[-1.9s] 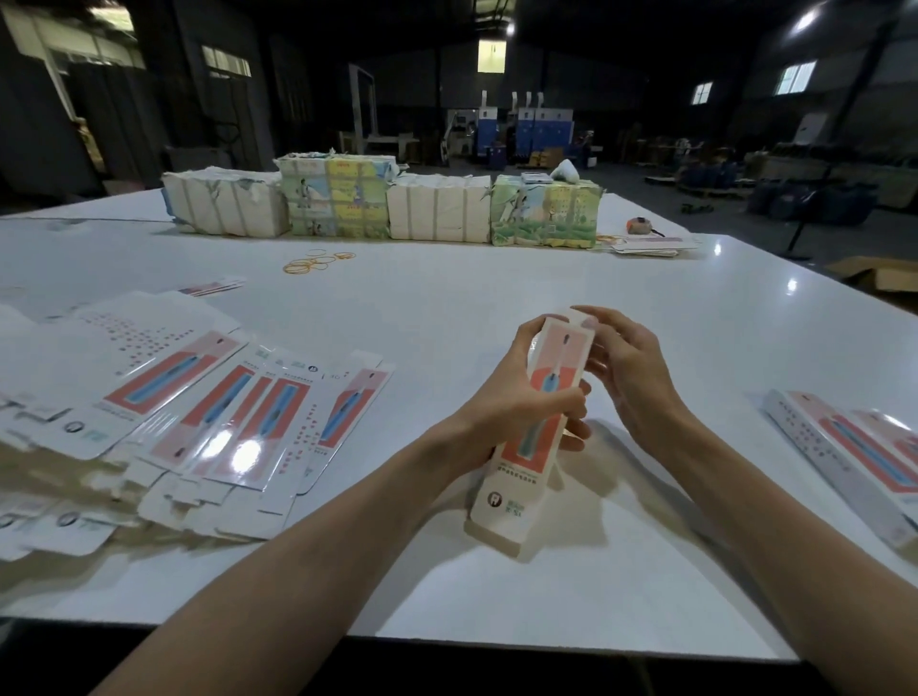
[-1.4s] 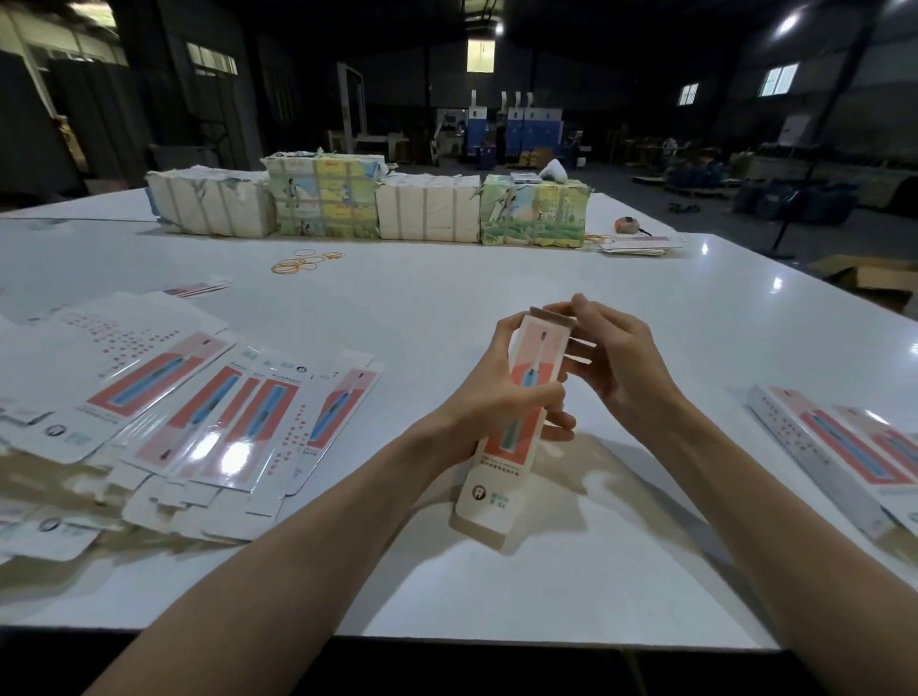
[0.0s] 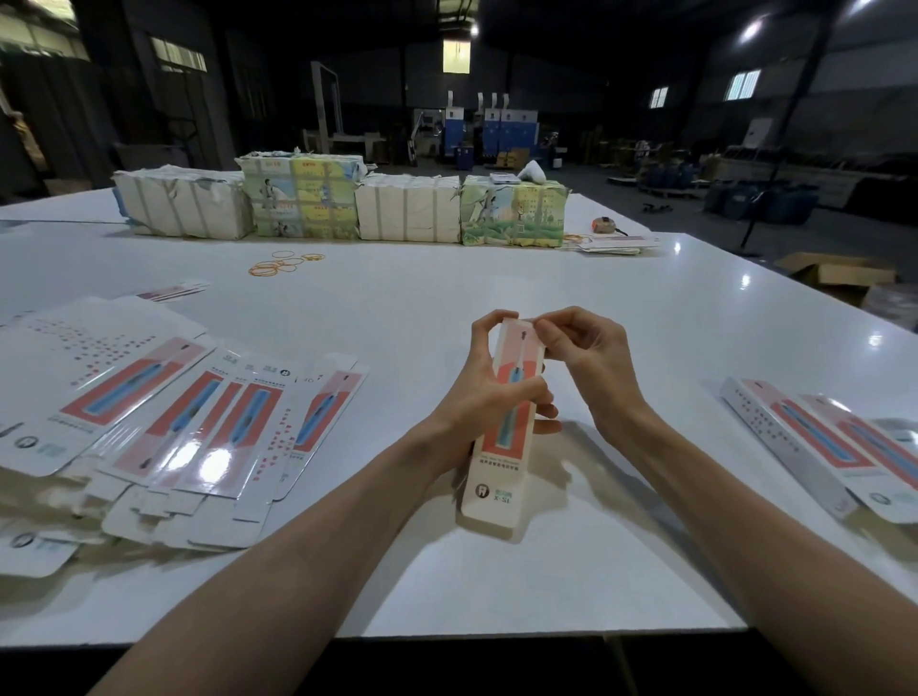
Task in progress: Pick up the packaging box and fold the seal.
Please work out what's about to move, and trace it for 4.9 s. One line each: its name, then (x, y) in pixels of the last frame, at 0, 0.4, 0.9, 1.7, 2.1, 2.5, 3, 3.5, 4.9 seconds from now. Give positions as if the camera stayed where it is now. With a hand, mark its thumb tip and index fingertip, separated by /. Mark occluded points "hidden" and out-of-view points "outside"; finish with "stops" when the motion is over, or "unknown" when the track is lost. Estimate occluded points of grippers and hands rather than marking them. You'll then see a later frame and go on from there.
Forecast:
white and pink packaging box: (505, 420) (514, 400) (594, 351) (786, 422) stops
white and pink packaging box: (244, 435) (244, 435) (244, 435) (244, 435) (244, 435) (236, 446) (234, 435) (394, 363) (504, 401)
left hand: (552, 394)/(519, 318) (503, 319)/(482, 301) (538, 345)/(524, 329) (520, 353)/(542, 365) (473, 357)/(479, 359) (296, 423)/(237, 387) (276, 405)/(239, 377) (403, 269)/(434, 334) (510, 317)/(556, 367)
right hand: (543, 324)/(536, 331) (509, 339)/(507, 320) (561, 359)/(576, 314) (588, 339)/(600, 349) (527, 370)/(521, 374) (529, 368)/(516, 375) (526, 371)/(518, 380) (523, 371)/(515, 381) (536, 306)/(536, 317)

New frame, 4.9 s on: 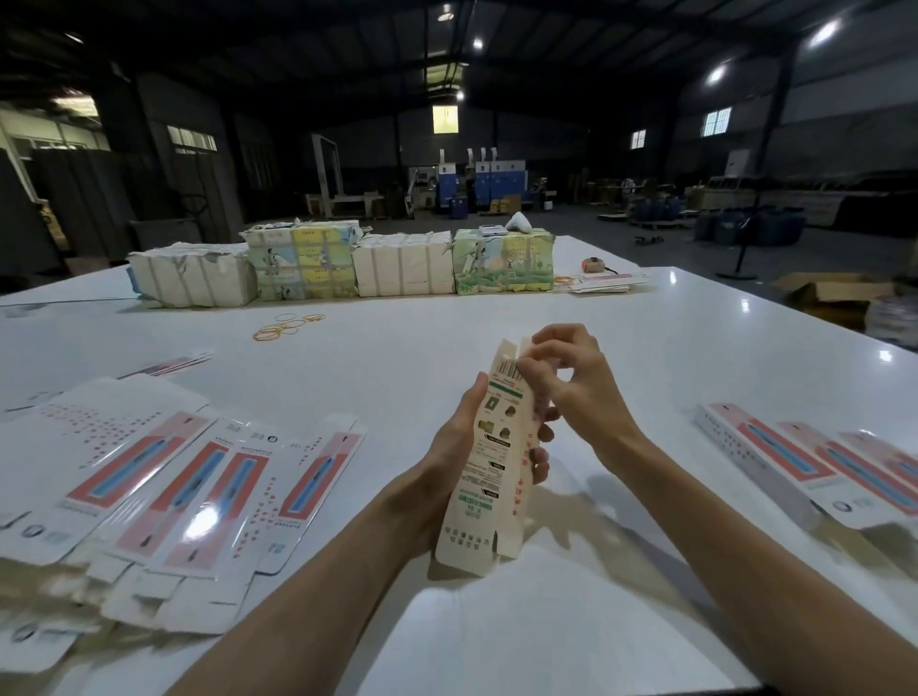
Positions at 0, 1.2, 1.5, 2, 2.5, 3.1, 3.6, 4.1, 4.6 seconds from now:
white and pink packaging box: (495, 456) (480, 444) (485, 451) (493, 466) (495, 474) (494, 475) (489, 469) (510, 458) (552, 413)
left hand: (496, 372)/(546, 416) (473, 363)/(455, 326) (519, 388)/(489, 340) (543, 438)/(494, 355) (547, 450)/(507, 360) (546, 456)/(506, 351) (535, 440)/(495, 359) (512, 387)/(474, 362) (498, 382)/(491, 364)
right hand: (521, 358)/(522, 369) (498, 380)/(510, 328) (504, 378)/(503, 349) (533, 353)/(522, 358) (543, 360)/(526, 359) (534, 360)/(525, 364) (517, 367)/(515, 365) (512, 381)/(507, 358) (537, 434)/(544, 388)

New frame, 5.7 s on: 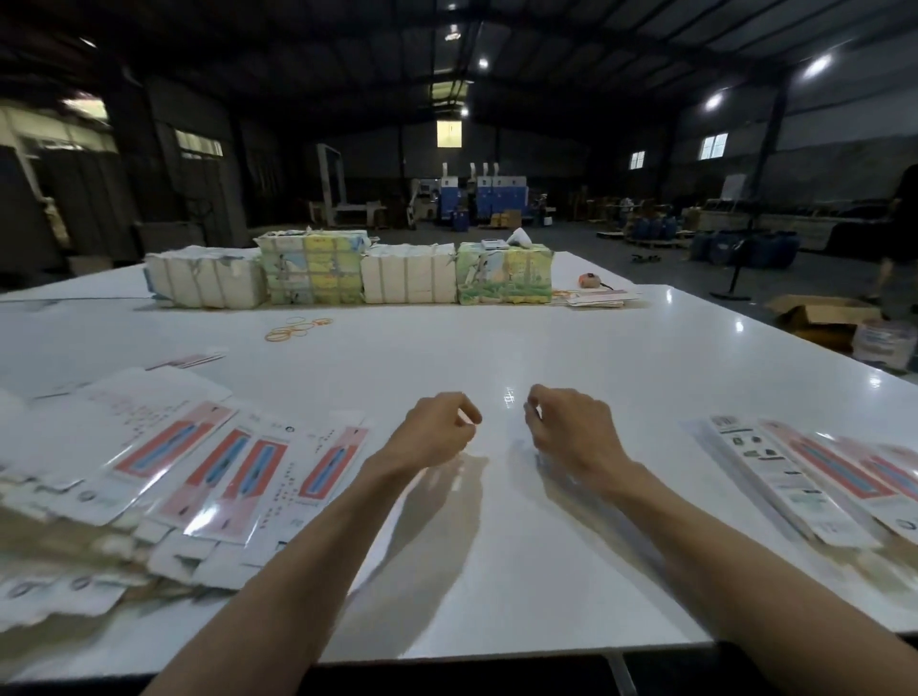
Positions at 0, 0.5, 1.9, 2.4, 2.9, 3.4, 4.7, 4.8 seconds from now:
white and pink packaging box: (250, 485) (256, 501) (483, 455) (475, 459) (483, 469) (484, 461) stops
left hand: (470, 425)/(479, 420) (304, 484)/(252, 444) (490, 421)/(502, 419) (479, 377)/(515, 412) (496, 381)/(537, 428) (501, 376)/(536, 415) (478, 363)/(481, 356) (488, 364)/(489, 360)
right hand: (536, 403)/(544, 416) (540, 423)/(534, 433) (547, 396)/(537, 398) (501, 389)/(499, 375) (515, 373)/(513, 390) (522, 372)/(515, 388) (490, 401)/(491, 362) (496, 400)/(493, 370)

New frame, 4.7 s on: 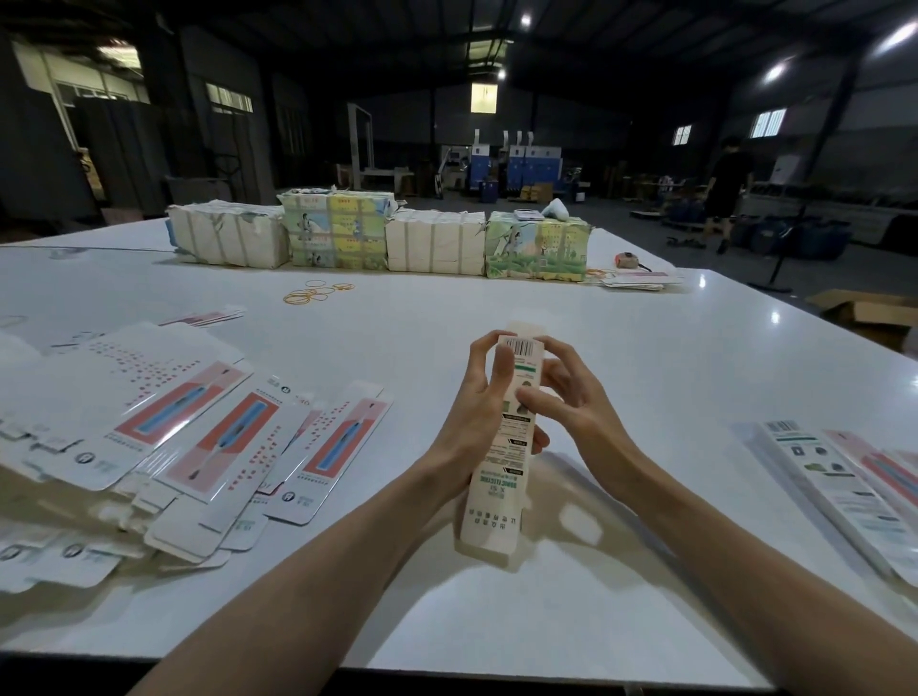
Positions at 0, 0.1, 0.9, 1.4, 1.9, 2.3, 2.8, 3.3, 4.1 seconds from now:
white and pink packaging box: (503, 442) (510, 445) (536, 464) (539, 466) (534, 464) (512, 472) (511, 464) (514, 461) (534, 443)
left hand: (513, 343)/(514, 334) (524, 344)/(523, 339) (574, 429)/(540, 354) (569, 445)/(536, 358) (569, 434)/(538, 355) (568, 452)/(546, 361) (556, 434)/(528, 356) (561, 423)/(530, 346) (513, 357)/(501, 351)
right hand: (523, 386)/(526, 342) (529, 385)/(527, 351) (571, 365)/(549, 352) (561, 360)/(555, 364) (563, 366)/(545, 361) (564, 373)/(551, 378) (546, 373)/(533, 356) (550, 358)/(538, 351) (515, 392)/(515, 369)

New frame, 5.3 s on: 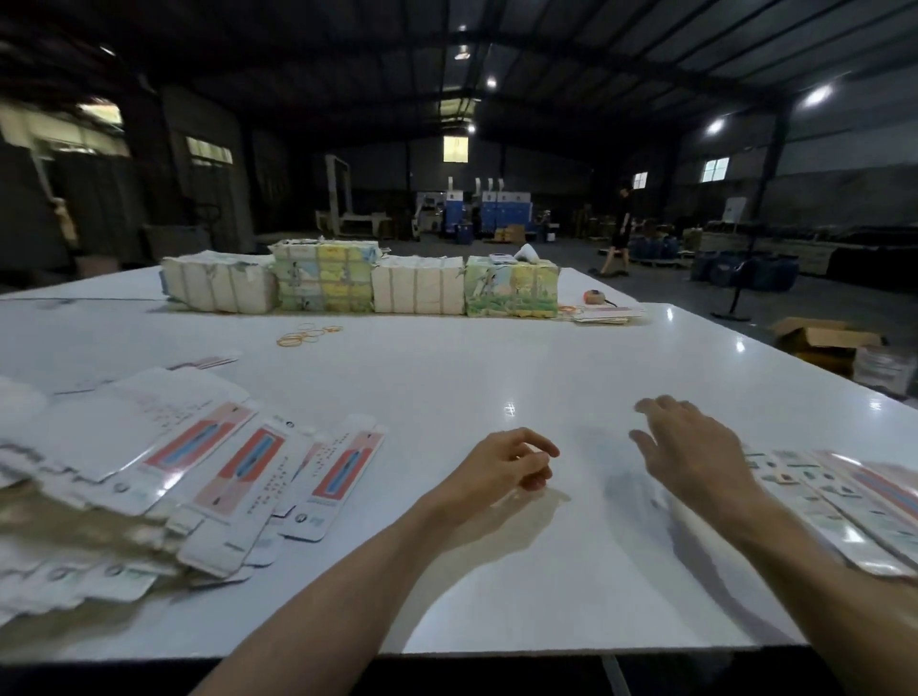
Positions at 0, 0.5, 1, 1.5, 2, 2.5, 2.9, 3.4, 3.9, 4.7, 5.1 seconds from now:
white and pink packaging box: (248, 474) (248, 474) (248, 485) (292, 449) (474, 442) (493, 455) (489, 463) (497, 473) (493, 466) (486, 455) (501, 454)
left hand: (544, 456)/(554, 459) (368, 455)/(362, 438) (288, 469)/(233, 425) (328, 428)/(324, 415) (489, 423)/(482, 409) (512, 421)/(523, 418) (492, 386)/(536, 423) (506, 391)/(545, 443) (513, 385)/(542, 434) (487, 380)/(470, 369) (539, 435)/(490, 358)
right hand: (632, 427)/(637, 409) (543, 430)/(533, 438) (538, 436)/(526, 442) (537, 436)/(522, 443) (539, 423)/(527, 430) (522, 399)/(520, 371) (513, 386)/(511, 388) (520, 379)/(521, 405) (529, 367)/(527, 396) (505, 403)/(506, 371) (513, 403)/(513, 368)

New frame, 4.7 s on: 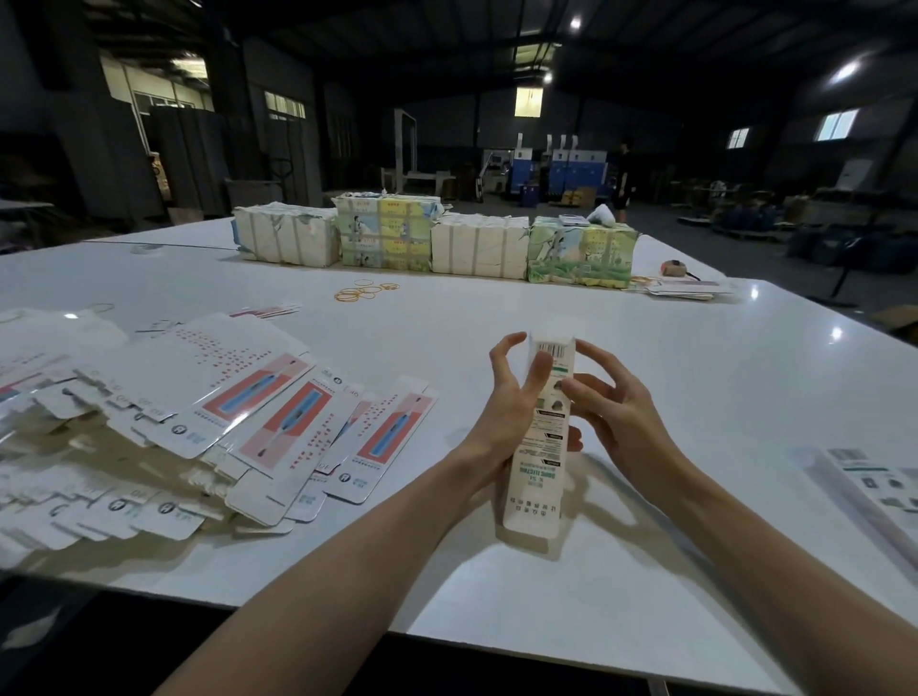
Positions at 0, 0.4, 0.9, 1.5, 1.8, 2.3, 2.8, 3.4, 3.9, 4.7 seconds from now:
white and pink packaging box: (542, 435) (559, 435) (552, 449) (548, 452) (552, 454) (555, 461) (554, 461) (546, 461) (551, 462) (579, 402)
left hand: (550, 352)/(530, 337) (605, 418)/(554, 327) (596, 434)/(561, 345) (600, 438)/(570, 353) (603, 446)/(574, 360) (603, 448)/(578, 362) (600, 450)/(578, 355) (596, 449)/(571, 362) (599, 448)/(573, 369) (549, 359)/(538, 346)
right hand: (568, 379)/(572, 343) (577, 380)/(579, 340) (566, 380)/(568, 365) (608, 353)/(592, 359) (609, 372)/(587, 355) (600, 367)/(587, 368) (606, 367)/(589, 368) (585, 376)/(573, 371) (586, 378)/(573, 375) (573, 430)/(567, 377)

